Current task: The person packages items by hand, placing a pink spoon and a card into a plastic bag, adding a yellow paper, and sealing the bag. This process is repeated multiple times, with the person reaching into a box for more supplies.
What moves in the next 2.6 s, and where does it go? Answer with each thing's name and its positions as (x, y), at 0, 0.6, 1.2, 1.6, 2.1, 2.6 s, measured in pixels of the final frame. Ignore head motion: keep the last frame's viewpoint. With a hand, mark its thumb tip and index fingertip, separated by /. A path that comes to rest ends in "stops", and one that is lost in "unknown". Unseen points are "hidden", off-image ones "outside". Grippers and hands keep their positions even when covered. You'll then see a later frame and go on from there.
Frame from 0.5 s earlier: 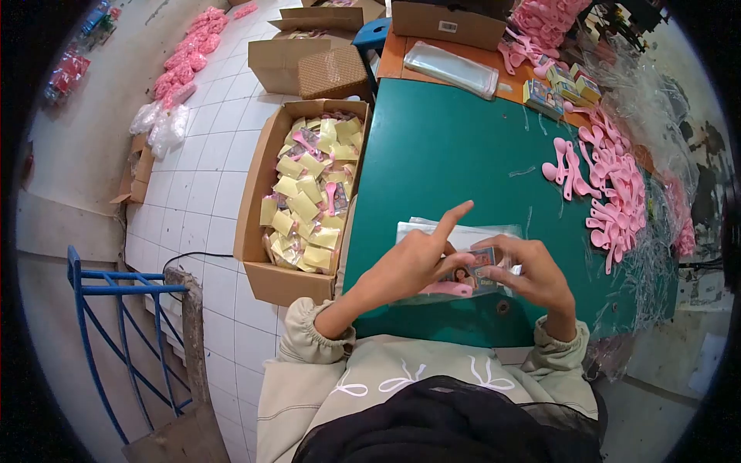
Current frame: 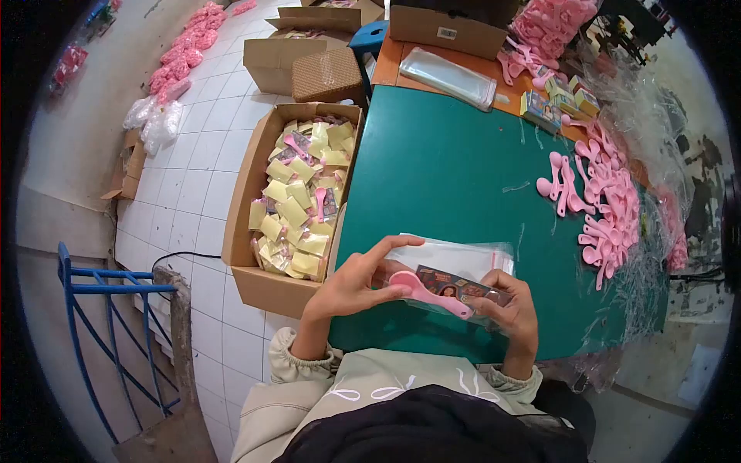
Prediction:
clear plastic bag: (449, 294) (443, 298) (426, 259) (427, 263) (432, 267) (433, 276)
pink plastic spoon: (430, 296) (433, 303) (436, 272) (440, 274) (444, 275) (446, 283)
printed card with yellow back: (459, 288) (435, 290) (430, 234) (429, 236) (434, 238) (432, 245)
left hand: (411, 299)/(416, 241) (404, 292)/(398, 233) (393, 301)/(395, 262) (398, 306)/(397, 262) (410, 287)/(411, 251) (412, 299)/(431, 294)
right hand: (472, 299)/(478, 297) (472, 299)/(472, 290) (415, 315)/(420, 300) (411, 320)/(417, 311) (502, 338)/(504, 326) (501, 289)/(513, 255)

